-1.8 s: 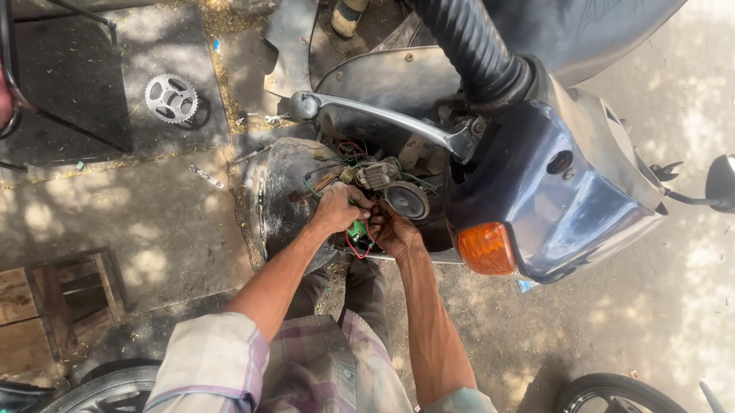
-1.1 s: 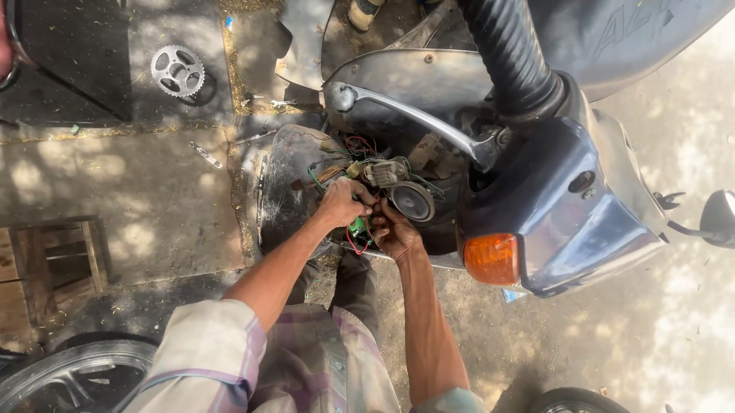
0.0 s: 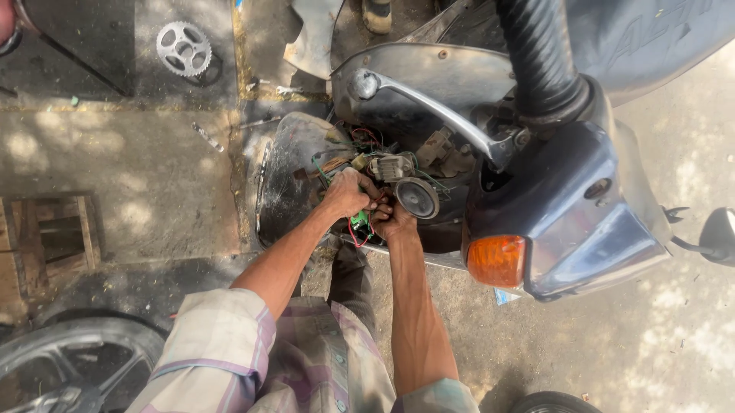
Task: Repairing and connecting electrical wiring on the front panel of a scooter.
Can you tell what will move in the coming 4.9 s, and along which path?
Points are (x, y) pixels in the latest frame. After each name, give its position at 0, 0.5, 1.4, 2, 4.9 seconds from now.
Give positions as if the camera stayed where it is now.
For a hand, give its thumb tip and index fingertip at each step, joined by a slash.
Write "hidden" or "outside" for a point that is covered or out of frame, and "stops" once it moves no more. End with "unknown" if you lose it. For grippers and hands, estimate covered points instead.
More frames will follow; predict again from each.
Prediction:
left hand: (368, 202)/(373, 195) (371, 218)/(368, 213) (160, 316)/(160, 308) (22, 280)/(28, 277) outside
right hand: (389, 187)/(389, 195) (425, 285)/(420, 282) (341, 406)/(345, 399) (309, 352)/(308, 350) (194, 166)/(188, 165)

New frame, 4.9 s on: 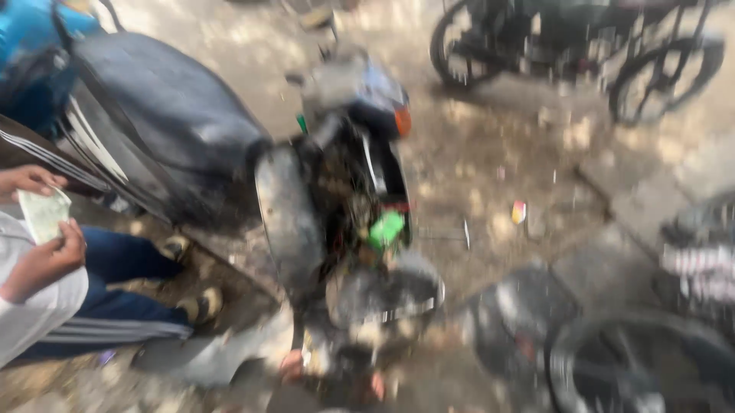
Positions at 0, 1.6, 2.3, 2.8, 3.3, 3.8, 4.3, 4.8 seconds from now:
thin red wire: hidden (338, 265) (335, 286) (340, 306) (345, 293) (358, 269) (358, 264) (356, 260)
left hand: (256, 407)/(252, 387) (344, 313)/(345, 305) (346, 339)/(345, 331) (341, 335)/(340, 329) (320, 312)/(322, 311) (322, 320)/(320, 311) stops

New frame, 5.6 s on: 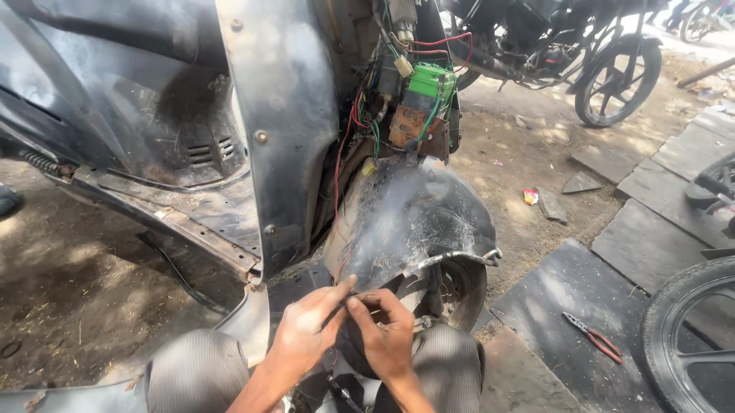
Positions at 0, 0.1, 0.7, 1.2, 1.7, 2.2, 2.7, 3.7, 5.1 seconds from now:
thin red wire: (336, 206) (336, 213) (325, 223) (345, 215) (390, 239) (385, 233) (352, 218) (329, 211) (350, 185)
beige plastic connector with green wires: (369, 168) (369, 168) (369, 168) (369, 168) (367, 185) (364, 190) (370, 175) stops
left hand: (348, 313)/(347, 278) (346, 315)/(351, 290) (342, 308)/(350, 287) (386, 263)/(387, 252) (370, 195)/(364, 174) (369, 201)/(365, 183) (402, 273)/(399, 243) (364, 272)/(376, 258) (402, 234)/(403, 223)
right hand: (356, 302)/(357, 301) (362, 303)/(365, 300) (383, 302)/(386, 300) (395, 260)/(396, 246) (428, 245)/(432, 237) (423, 239)/(425, 227) (409, 251)/(423, 229) (423, 260)/(416, 274) (402, 247)/(403, 236)

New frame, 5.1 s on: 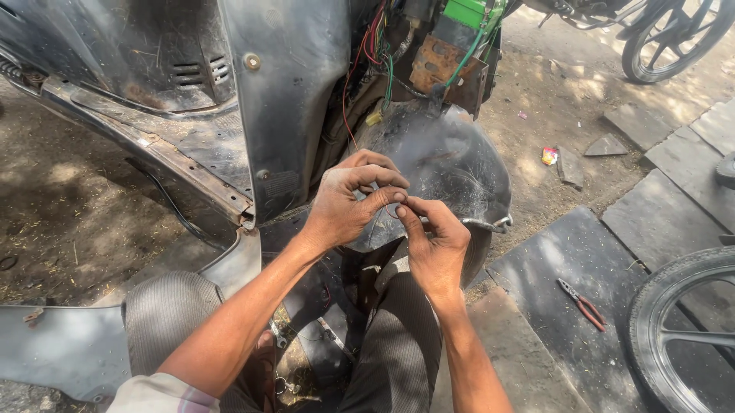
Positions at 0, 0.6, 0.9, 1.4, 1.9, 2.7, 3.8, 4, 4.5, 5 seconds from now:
thin red wire: (348, 128) (393, 176) (392, 173) (386, 170) (380, 177) (381, 169) (377, 146) (376, 147) (372, 155) (368, 155)
beige plastic connector with green wires: (374, 117) (373, 125) (369, 123) (372, 123) (407, 103) (386, 85) (371, 72) stops
left hand: (401, 195)/(405, 183) (365, 134)/(372, 110) (362, 128)/(376, 116) (371, 140)/(376, 118) (398, 117)/(408, 97) (385, 103)/(392, 82) (360, 79)/(371, 73) (363, 81)/(374, 73) stops
right hand: (400, 208)/(402, 196) (430, 190)/(435, 180) (431, 183)/(432, 170) (418, 160)/(417, 145) (427, 162)/(428, 150) (429, 146)/(433, 134) (399, 99)/(400, 90) (399, 97)/(401, 88) (395, 99)/(400, 88) (393, 92)/(396, 94)

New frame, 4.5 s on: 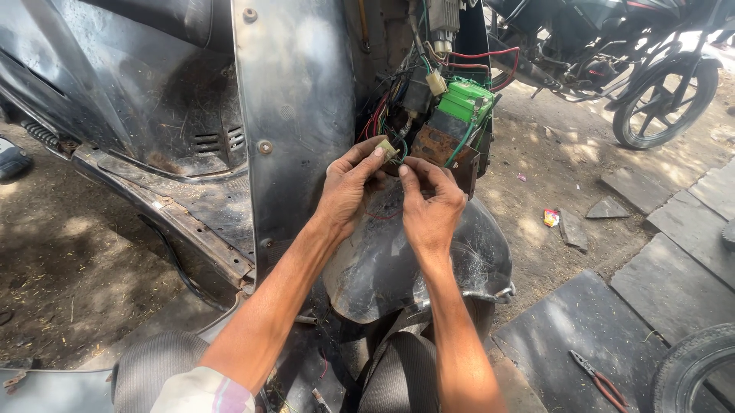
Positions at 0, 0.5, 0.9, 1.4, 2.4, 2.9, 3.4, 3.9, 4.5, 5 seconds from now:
left hand: (380, 153)/(388, 144) (381, 152)/(389, 144) (381, 153)/(389, 145) (382, 153)/(389, 146) (387, 160)/(391, 149) (387, 159)/(388, 150) (382, 155)/(386, 148) (390, 157)/(390, 147) (374, 137)/(391, 144) (393, 139)/(387, 135)

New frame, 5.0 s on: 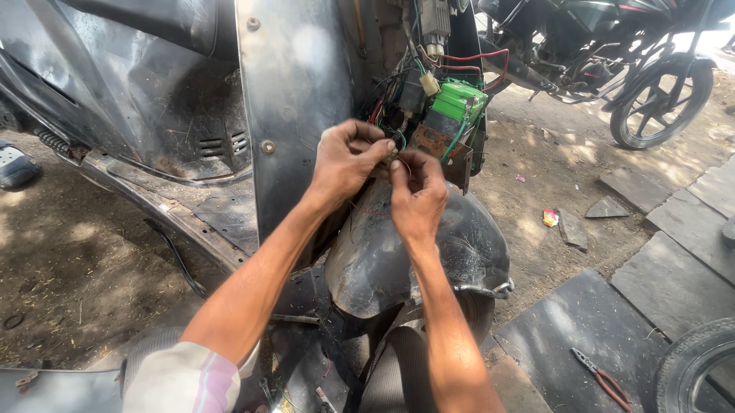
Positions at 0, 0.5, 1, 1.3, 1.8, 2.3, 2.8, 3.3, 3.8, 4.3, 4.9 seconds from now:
thin red wire: (374, 213) (361, 207) (364, 202) (367, 203) (365, 203) (366, 202) (361, 206) (362, 208) (362, 210) (363, 213) (353, 214)
beige plastic connector with green wires: (390, 157) (428, 127) (423, 116) (417, 114) (417, 111) (416, 112) (412, 114) (412, 113) (415, 118) (423, 119) (406, 113)
beige plastic socket on black cable: (430, 84) (430, 84) (418, 90) (410, 93) (411, 96) (411, 99) (408, 103) (410, 103) (414, 108) (408, 104) (401, 99)
left hand: (389, 140)/(383, 136) (424, 61)/(413, 70) (420, 65)/(417, 78) (412, 70)/(411, 85) (415, 74)/(411, 91) (416, 78)/(410, 92) (417, 87)/(408, 98) (421, 88)/(410, 100) (416, 78)/(410, 112) (425, 83)/(421, 111) (377, 130)/(374, 120)
right hand: (397, 161)/(404, 153) (415, 135)/(437, 121) (415, 125)/(434, 114) (412, 124)/(430, 111) (410, 120)/(426, 110) (408, 119)/(424, 110) (407, 121)/(420, 105) (406, 122)/(423, 110) (410, 121)/(421, 107) (414, 122)/(425, 114) (415, 163)/(433, 146)

